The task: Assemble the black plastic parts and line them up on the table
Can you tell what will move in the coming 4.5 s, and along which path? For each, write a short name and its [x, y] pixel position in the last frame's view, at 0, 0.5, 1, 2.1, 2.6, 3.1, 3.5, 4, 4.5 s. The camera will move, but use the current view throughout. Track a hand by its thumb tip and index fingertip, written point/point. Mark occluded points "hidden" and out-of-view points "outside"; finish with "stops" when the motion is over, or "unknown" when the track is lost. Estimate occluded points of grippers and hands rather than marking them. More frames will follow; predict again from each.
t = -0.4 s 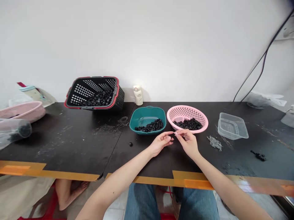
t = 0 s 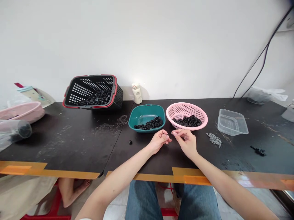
small black plastic wheel: [167, 136] [168, 136] [170, 136] [161, 132] [162, 132] [160, 132] [160, 132] [163, 136] [163, 135]
thin metal axle pin: [171, 134] [170, 135] [171, 135] [164, 132] [165, 131] [163, 130] [164, 131] hidden hidden
small black plastic wheel: hidden hidden hidden [168, 132] [163, 162] [166, 162] [170, 130] [169, 132] [168, 133]
left hand: [169, 137]/[167, 135] [173, 140]/[168, 136] [171, 137]/[169, 136] [163, 136]/[162, 131] [166, 133]/[164, 130] [163, 132]/[162, 129] [164, 133]/[162, 130] [168, 136]/[167, 133] [168, 136]/[167, 133]
right hand: [175, 135]/[178, 136] [174, 138]/[175, 141] [173, 136]/[172, 135] [170, 128]/[168, 128] [170, 132]/[169, 133] [167, 166]/[163, 161] [172, 130]/[169, 129] [171, 132]/[168, 129] [170, 133]/[168, 130]

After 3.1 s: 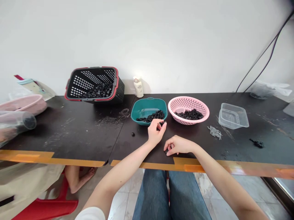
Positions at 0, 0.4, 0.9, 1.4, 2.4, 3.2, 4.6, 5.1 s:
small black plastic wheel: [167, 152] [172, 122] [170, 124] [170, 125] [170, 124] [171, 123] [170, 126] [171, 127]
left hand: [165, 124]/[163, 121] [165, 125]/[164, 122] [170, 127]/[169, 124] [170, 127]/[169, 124] [169, 127]/[170, 122] [169, 127]/[169, 124] [170, 129]/[172, 123] [171, 131]/[174, 125]
right hand: [168, 155]/[165, 151] [174, 122]/[170, 121] [172, 124]/[170, 122] [171, 125]/[169, 122] [172, 124]/[171, 121] [172, 125]/[171, 122] [173, 126]/[174, 126] [174, 128]/[176, 126]

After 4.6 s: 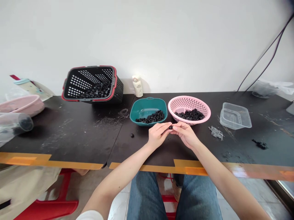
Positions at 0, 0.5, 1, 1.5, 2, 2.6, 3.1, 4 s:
small black plastic wheel: hidden hidden [170, 130] [169, 129] [168, 129] [168, 129] [155, 132] [132, 139]
small black plastic wheel: [171, 127] [172, 129] [171, 129] [170, 128] [170, 129] [169, 128] [155, 132] [132, 138]
left hand: [170, 131]/[172, 125] [171, 132]/[174, 126] [174, 136]/[174, 123] [173, 132]/[173, 123] [173, 133]/[172, 124] [172, 132]/[173, 124] [159, 139]/[159, 136] [141, 119]/[140, 118]
right hand: [174, 128]/[174, 127] [174, 130]/[177, 127] [172, 132]/[177, 129] [173, 127]/[172, 127] [171, 132]/[173, 128] [171, 131]/[174, 128] [167, 132]/[167, 132] [168, 132]/[167, 133]

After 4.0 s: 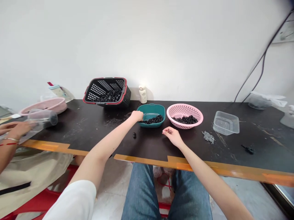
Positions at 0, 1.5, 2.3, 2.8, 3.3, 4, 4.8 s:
thin metal axle pin: hidden hidden hidden hidden hidden [206, 131] [167, 128]
left hand: [143, 121]/[143, 120] [161, 136]/[162, 132] [169, 129]/[169, 130] [169, 130]/[169, 133] [170, 132]/[169, 133] [170, 133]/[170, 131] [169, 131]/[167, 129]
right hand: [164, 132]/[164, 132] [209, 134]/[207, 133] [209, 135]/[208, 135] [207, 134]/[208, 137] [207, 133]/[208, 135] [207, 133]/[206, 131] [169, 128]/[169, 127]

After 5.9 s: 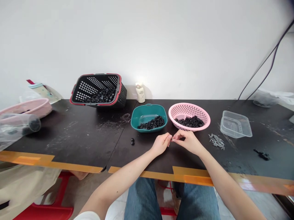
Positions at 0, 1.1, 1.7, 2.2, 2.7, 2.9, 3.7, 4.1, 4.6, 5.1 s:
thin metal axle pin: [172, 139] [168, 133] [167, 131] hidden hidden hidden hidden hidden hidden hidden
small black plastic wheel: hidden [188, 123] [171, 129] [170, 130] stops
left hand: [172, 136]/[171, 143] [166, 131]/[168, 136] [166, 134]/[166, 133] [170, 134]/[168, 132] [169, 134]/[168, 133] [170, 134]/[168, 133] [170, 134]/[168, 133] [171, 135]/[168, 134] [171, 136]/[166, 136] [171, 134]/[167, 138]
right hand: [175, 140]/[176, 141] [189, 123]/[188, 122] [173, 127]/[172, 131] [173, 128]/[174, 134] [172, 130]/[174, 134] [171, 130]/[173, 134] [172, 130]/[174, 134] [171, 131]/[170, 132] [170, 131]/[169, 132] [171, 131]/[169, 130]

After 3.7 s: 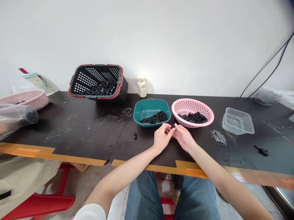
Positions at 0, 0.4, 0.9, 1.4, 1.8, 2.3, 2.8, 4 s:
left hand: [174, 129]/[171, 128] [174, 130]/[172, 129] [175, 130]/[170, 131] [175, 129]/[171, 132] [174, 128]/[170, 133] [174, 129]/[168, 135] [173, 129]/[172, 132] [173, 129]/[173, 133]
right hand: [176, 124]/[178, 129] [175, 125]/[174, 127] [174, 126]/[172, 126] stops

